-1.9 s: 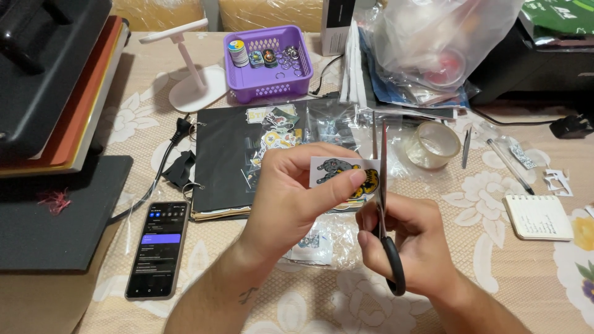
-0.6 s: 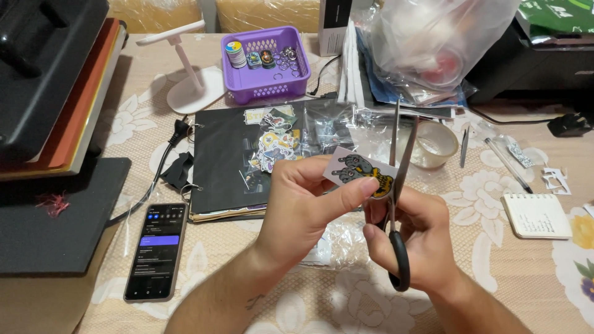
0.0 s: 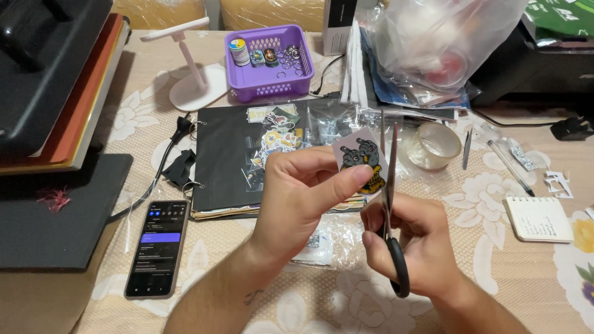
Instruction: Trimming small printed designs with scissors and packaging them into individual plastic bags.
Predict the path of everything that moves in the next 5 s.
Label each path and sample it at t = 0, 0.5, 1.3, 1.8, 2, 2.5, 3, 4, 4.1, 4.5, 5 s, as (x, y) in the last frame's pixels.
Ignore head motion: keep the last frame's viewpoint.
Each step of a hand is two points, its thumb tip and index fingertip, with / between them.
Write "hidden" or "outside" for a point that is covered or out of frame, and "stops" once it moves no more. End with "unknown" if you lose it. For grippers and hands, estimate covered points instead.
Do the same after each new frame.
yellow and grey printed sticker: (363, 167) (359, 164) (366, 172) (370, 173) (370, 173) (372, 176) (370, 172) (363, 184) stops
left hand: (369, 172)/(335, 198) (362, 170)/(366, 163) (369, 178)/(371, 174) (375, 180)/(376, 185) (376, 182)/(367, 197) (383, 186)/(372, 206) (374, 178)/(377, 181) (370, 178)/(370, 179) (371, 178)/(371, 183) (373, 177)/(373, 185) (372, 176)/(370, 189)

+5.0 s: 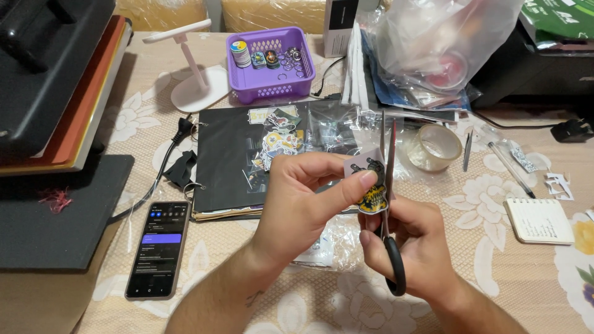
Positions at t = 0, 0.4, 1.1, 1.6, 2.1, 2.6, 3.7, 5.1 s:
yellow and grey printed sticker: (368, 184) (367, 182) (375, 191) (371, 190) (365, 186) (362, 180) (365, 184) (357, 163)
left hand: (373, 177)/(371, 190) (373, 176)/(370, 190) (377, 184)/(379, 185) (377, 184)/(377, 180) (372, 179)/(372, 177) (366, 171)/(369, 170) (374, 179)/(375, 176) (364, 171)/(365, 168)

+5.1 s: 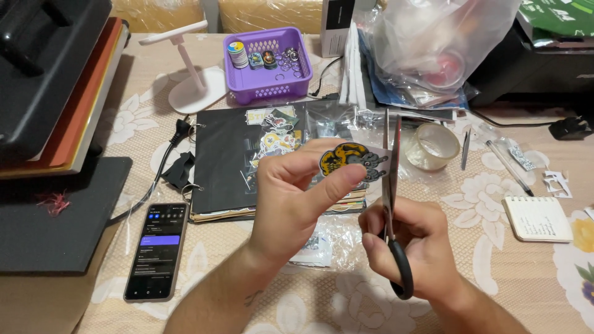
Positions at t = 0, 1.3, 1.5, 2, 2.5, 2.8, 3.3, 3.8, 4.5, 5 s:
black-handled scissors: (389, 215) (390, 207) (387, 211) (378, 218) (384, 217) (388, 215) (392, 213) (395, 207) (397, 204) (390, 209)
yellow and grey printed sticker: (353, 164) (358, 174) (354, 167) (351, 161) (357, 166) (358, 168) (363, 172) (365, 175) (369, 178) (355, 165)
left hand: (360, 173)/(361, 169) (365, 178)/(353, 195) (360, 172)/(333, 198) (358, 166)/(361, 162) (368, 175)/(366, 171) (367, 177)/(365, 167) (369, 180)/(369, 174) (374, 179)/(371, 181) (380, 184)/(377, 187) (361, 171)/(361, 166)
right hand: (362, 236)/(378, 237) (362, 225)/(377, 227) (362, 232)/(374, 231) (355, 240)/(371, 239) (359, 236)/(373, 235) (362, 234)/(377, 234) (363, 232)/(377, 229) (366, 225)/(382, 227) (369, 222)/(385, 227) (364, 229)/(380, 233)

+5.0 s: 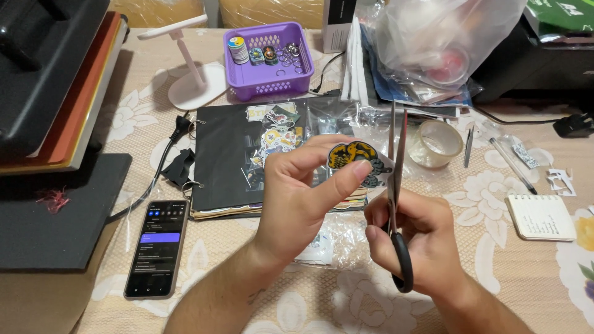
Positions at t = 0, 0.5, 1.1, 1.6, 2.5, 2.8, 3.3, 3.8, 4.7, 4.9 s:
black-handled scissors: (393, 207) (383, 215) (383, 217) (383, 216) (383, 212) (380, 216) (382, 217) (386, 214) (391, 208) (390, 209)
yellow and grey printed sticker: (358, 162) (351, 154) (361, 148) (362, 153) (364, 154) (368, 155) (372, 159) stops
left hand: (364, 168)/(364, 163) (355, 162)/(354, 157) (352, 164)/(347, 155) (354, 165)/(345, 170) (360, 163)/(342, 182) (358, 166)/(352, 166) (363, 171)/(358, 169) stops
right hand: (366, 227)/(382, 232) (361, 237)/(378, 241) (359, 240)/(377, 244) (358, 236)/(375, 238) (358, 235)/(375, 234) (358, 238)/(376, 241) (359, 239)/(373, 238) (361, 235)/(376, 234) (365, 230)/(380, 230) (364, 230)/(380, 231)

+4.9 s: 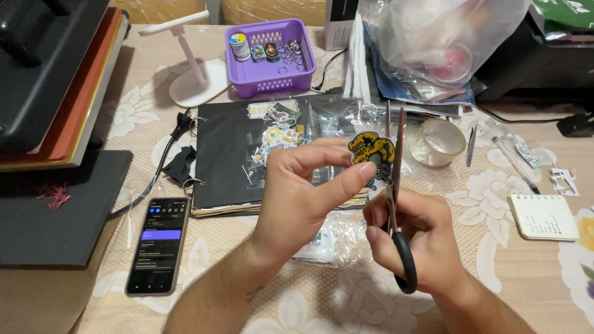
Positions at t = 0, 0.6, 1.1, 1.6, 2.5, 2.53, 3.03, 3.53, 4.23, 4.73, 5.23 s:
black-handled scissors: (393, 207) (384, 210) (385, 209) (390, 205) (388, 206) (387, 206) (434, 153) (396, 152) outside (436, 156) (423, 180)
yellow and grey printed sticker: (373, 159) (363, 174) (364, 173) (368, 175) (366, 175) (365, 175) (365, 163) (374, 160) (377, 154) stops
left hand: (371, 169)/(363, 171) (369, 168)/(370, 163) (371, 168)/(370, 164) (374, 168)/(375, 169) (373, 167)/(360, 178) (372, 167)/(361, 177) (370, 158)/(351, 174) (374, 151)/(374, 163) (380, 163)/(372, 141) (371, 155)/(361, 148) (372, 159)/(363, 153)
right hand: (366, 228)/(382, 230) (361, 232)/(377, 230) (361, 231)/(377, 231) (365, 225)/(380, 228) (363, 228)/(378, 230) (363, 228)/(378, 230) (383, 186)/(404, 180) (355, 184)/(359, 163) (584, 178)/outside (381, 186)/(406, 186) (392, 212)/(409, 164)

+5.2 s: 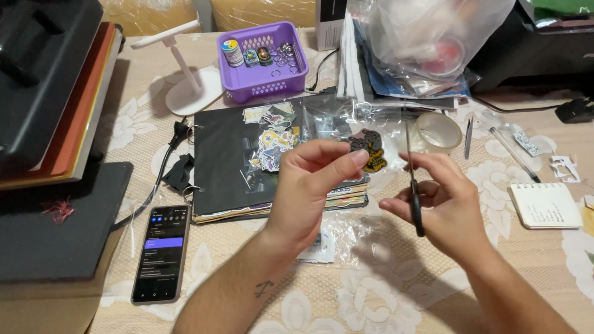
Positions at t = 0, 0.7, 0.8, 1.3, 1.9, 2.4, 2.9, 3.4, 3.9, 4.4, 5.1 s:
black-handled scissors: (412, 176) (468, 220) stops
yellow and grey printed sticker: (368, 151) (376, 152) (380, 156) (411, 146) (415, 140) (414, 144) (403, 161) (405, 161) (363, 154) (290, 119) hidden
large clear plastic bag of stickers: (314, 135) (314, 135) (314, 135) (315, 148) (311, 148) (316, 148) (318, 150) (316, 149) (313, 153) (310, 153) (318, 145)
left hand: (360, 159)/(352, 153) (369, 156)/(370, 153) (374, 158)/(371, 153) (391, 160)/(381, 149) (379, 153)/(381, 153) (381, 157)/(376, 148) (383, 173)/(378, 161) (361, 147)/(380, 145) (393, 173)/(393, 164) (395, 186)/(393, 169) (310, 137)/(310, 106)
right hand: (387, 209)/(401, 161) (422, 202)/(420, 177) (393, 183)/(401, 157) (418, 152)/(420, 145) (422, 147)/(427, 143) (420, 151)/(431, 138) (408, 168)/(417, 156) (409, 169)/(419, 159) (377, 168)/(372, 161) (300, 123)/(295, 112) (387, 121)/(383, 122)

